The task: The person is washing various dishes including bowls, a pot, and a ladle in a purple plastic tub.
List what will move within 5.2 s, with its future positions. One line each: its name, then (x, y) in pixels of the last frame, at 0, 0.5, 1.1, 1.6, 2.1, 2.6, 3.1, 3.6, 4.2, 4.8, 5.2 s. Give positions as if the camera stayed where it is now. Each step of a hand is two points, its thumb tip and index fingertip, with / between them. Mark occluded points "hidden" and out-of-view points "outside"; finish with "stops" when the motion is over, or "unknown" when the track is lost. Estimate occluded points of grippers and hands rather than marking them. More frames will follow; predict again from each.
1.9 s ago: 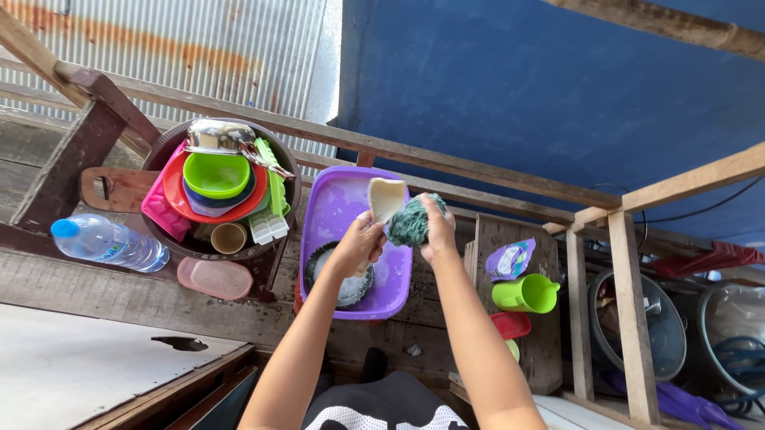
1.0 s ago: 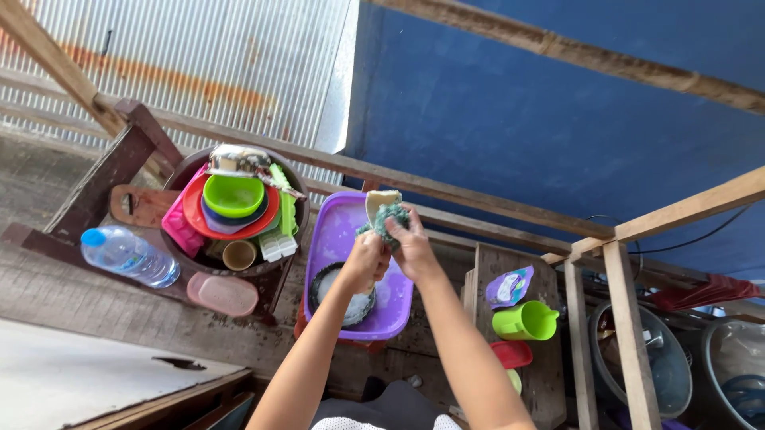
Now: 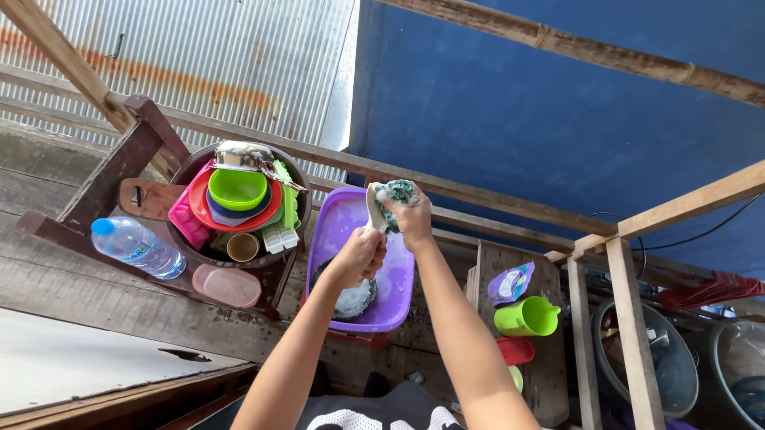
cream plastic rice paddle: (375, 209) (386, 209) (374, 192) (376, 216) (377, 218) (373, 196) (390, 218) (381, 221) (379, 218) (388, 222) (363, 219)
green mesh scrubber: (397, 196) (414, 188) (398, 202) (396, 206) (398, 208) (415, 201) (410, 201) (405, 208) (399, 205) (428, 195) (447, 185)
left hand: (381, 237)/(376, 246) (385, 238)/(382, 248) (379, 216)/(379, 216) (379, 237)/(376, 234) (378, 239)/(371, 234) (376, 220)/(376, 224) (397, 234)/(397, 250) (382, 239)/(378, 251) (373, 234)/(365, 235) (376, 239)/(378, 248) (355, 240)/(360, 248)
right hand: (380, 195)/(387, 189) (409, 173)/(408, 173) (388, 200)/(391, 175) (402, 183)/(394, 188) (396, 192)/(388, 193) (442, 178)/(407, 174) (409, 188)/(405, 189) (401, 190)/(397, 186) (399, 187)/(397, 184) (471, 181)/(439, 177) (471, 158)/(455, 166)

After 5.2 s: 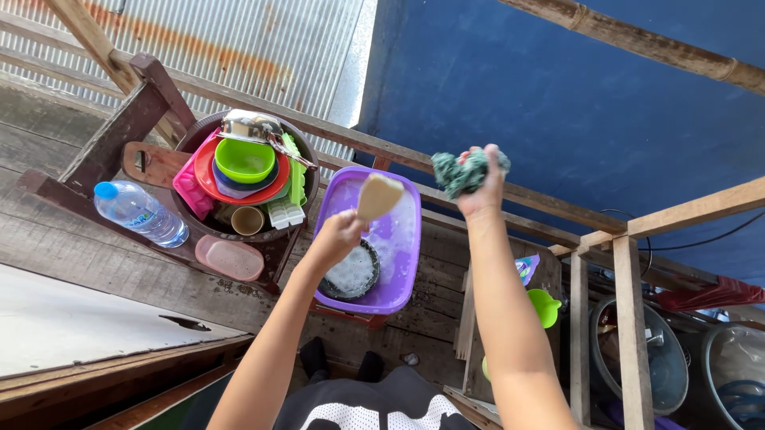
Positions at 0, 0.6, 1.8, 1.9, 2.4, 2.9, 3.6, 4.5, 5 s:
cream plastic rice paddle: (375, 201) (395, 176) (404, 179) (400, 179) (390, 176) (377, 176) (399, 188) (390, 201) (370, 171)
green mesh scrubber: (465, 171) (406, 193) (425, 199) (413, 199) (416, 218) (408, 229) (427, 186) (411, 182) (419, 194)
left hand: (365, 222)/(370, 230) (389, 207)/(388, 215) (406, 186)/(390, 167) (389, 172)/(400, 169) (372, 155)/(386, 150) (390, 193)/(392, 189) (393, 195)/(403, 211) (395, 216)/(390, 207) (374, 193)/(365, 172)
right hand: (493, 144)/(475, 152) (390, 187)/(406, 178) (404, 195)/(404, 185) (395, 195)/(398, 186) (394, 224)/(399, 208) (395, 235)/(397, 218) (439, 147)/(430, 162) (395, 171)/(396, 171) (458, 167)/(429, 167)

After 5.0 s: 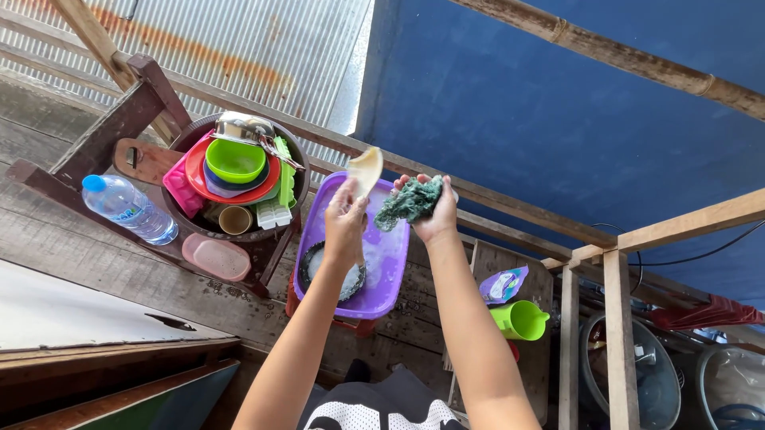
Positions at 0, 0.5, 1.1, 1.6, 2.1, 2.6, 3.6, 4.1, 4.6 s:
cream plastic rice paddle: (362, 177) (389, 214) (361, 166) (337, 179) (311, 179) (242, 188) (277, 176) stops
green mesh scrubber: (410, 201) (413, 189) (396, 186) (397, 208) (353, 206) (283, 214) (308, 204) (352, 224) (384, 263)
black round shallow bowl: (333, 272) (333, 272) (333, 272) (333, 272) (333, 272) (333, 272) (333, 272) (333, 272) (355, 243)
left hand: (364, 198)/(357, 178) (383, 233)/(383, 238) (366, 175)/(385, 173) (340, 173)/(363, 173) (334, 195)/(336, 192) (267, 201)/(270, 200) (287, 203)/(289, 197) (321, 234)/(335, 237) (359, 273)/(346, 266)
right hand: (449, 176)/(420, 175) (410, 170)/(404, 181) (375, 181)/(377, 169) (382, 193)/(389, 196) (336, 197)/(339, 195) (264, 200)/(269, 200) (309, 179)/(307, 178) (355, 217)/(362, 209) (383, 275)/(396, 256)

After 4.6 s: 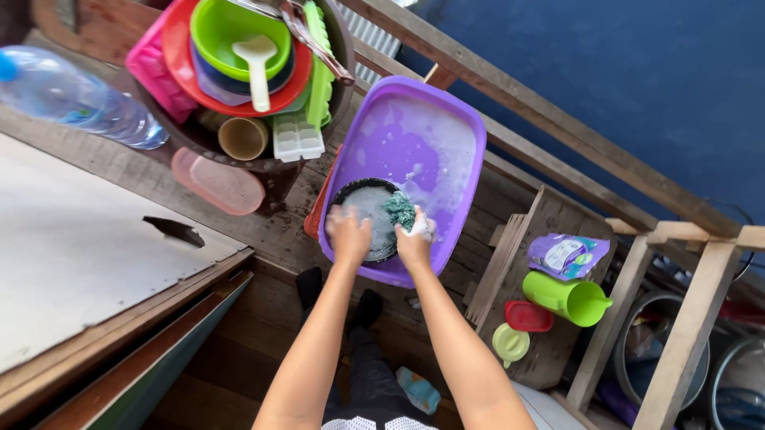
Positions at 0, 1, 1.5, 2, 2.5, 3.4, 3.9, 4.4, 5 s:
green mesh scrubber: (402, 211) (412, 226) (421, 227) (439, 217) (419, 187) (385, 162) (402, 139) (385, 167) (468, 162)
black round shallow bowl: (368, 220) (377, 225) (387, 218) (387, 203) (392, 192) (417, 170) (455, 166) (454, 173) (423, 149)
left hand: (368, 220)/(352, 206) (348, 230)/(329, 207) (370, 227)/(362, 198) (371, 220)/(352, 184) (376, 202)/(353, 167) (366, 211)/(366, 158) (386, 199)/(388, 157) (377, 220)/(384, 160) (359, 204)/(357, 135)
right hand: (397, 226)/(420, 205) (406, 233)/(410, 238) (420, 229)/(417, 228) (435, 224)/(449, 215) (417, 201)/(437, 165) (387, 196)/(378, 144) (386, 190)/(390, 133) (395, 185)/(412, 156) (448, 174)/(448, 155)

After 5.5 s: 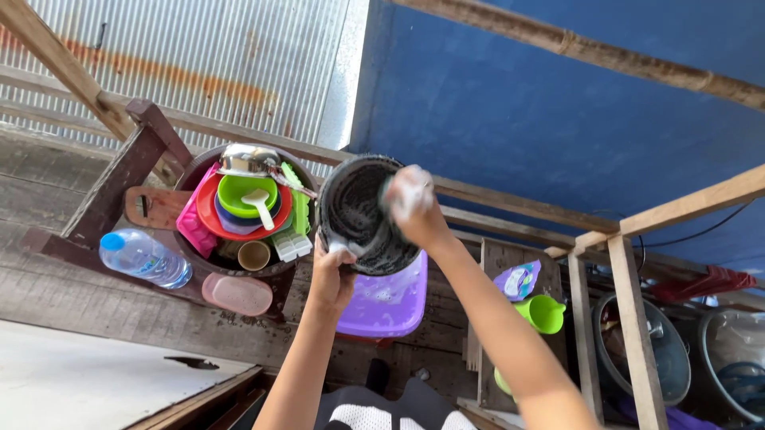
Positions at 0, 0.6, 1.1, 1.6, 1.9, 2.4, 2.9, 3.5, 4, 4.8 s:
green mesh scrubber: (400, 191) (358, 188) (365, 189) (367, 200) (450, 195) (454, 239) (448, 234) (410, 213) (399, 212) (450, 195)
black round shallow bowl: (371, 215) (379, 211) (380, 207) (387, 207) (381, 204) (396, 214) (401, 228) (392, 219) (397, 212) (406, 233)
left hand: (350, 256)/(340, 220) (353, 251)/(345, 213) (358, 249)/(347, 209) (362, 245)/(352, 212) (351, 245)/(346, 208) (360, 212)/(333, 189) (401, 267)/(401, 241) (394, 239)/(399, 225) (401, 243)/(400, 231) (391, 257)/(402, 210)
right hand: (382, 204)/(381, 203) (355, 190)/(350, 192) (357, 199)/(354, 196) (360, 211)/(361, 213) (457, 189)/(454, 192) (442, 209)/(421, 206) (447, 200)/(432, 209) (393, 223)/(395, 214) (406, 200)/(401, 198) (428, 230)/(431, 181)

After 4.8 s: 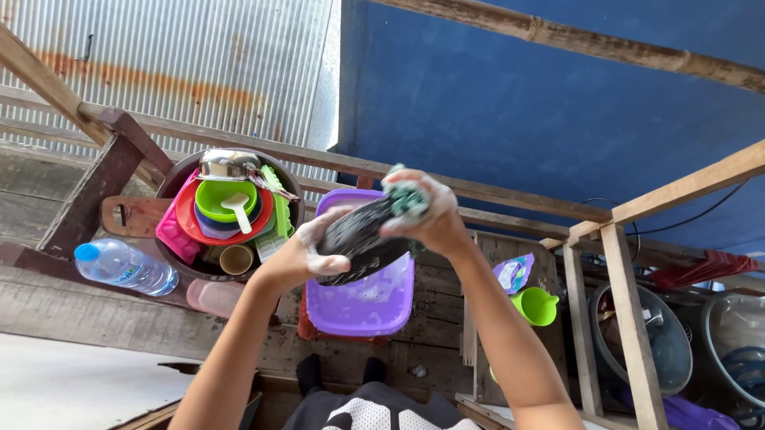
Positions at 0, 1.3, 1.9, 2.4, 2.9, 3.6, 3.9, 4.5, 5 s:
green mesh scrubber: (408, 198) (405, 204) (370, 214) (415, 207) (390, 173) (405, 186) (360, 200) (410, 231) (418, 212)
black round shallow bowl: (365, 239) (363, 233) (356, 226) (373, 232) (357, 230) (355, 217) (360, 216) (372, 237) (371, 244)
left hand: (349, 264)/(361, 215) (353, 256)/(346, 243) (374, 245)/(366, 220) (363, 253)/(346, 236) (354, 240)/(340, 226) (338, 225)/(331, 217) (347, 221)/(339, 212) (377, 267)/(374, 243) (332, 267)/(294, 235)
right hand: (386, 235)/(389, 184) (411, 188)/(398, 174) (358, 216)/(356, 196) (417, 192)/(407, 183) (389, 180)/(381, 171) (404, 196)/(410, 174) (371, 212)/(372, 185) (414, 189)/(388, 208) (418, 233)/(401, 227)

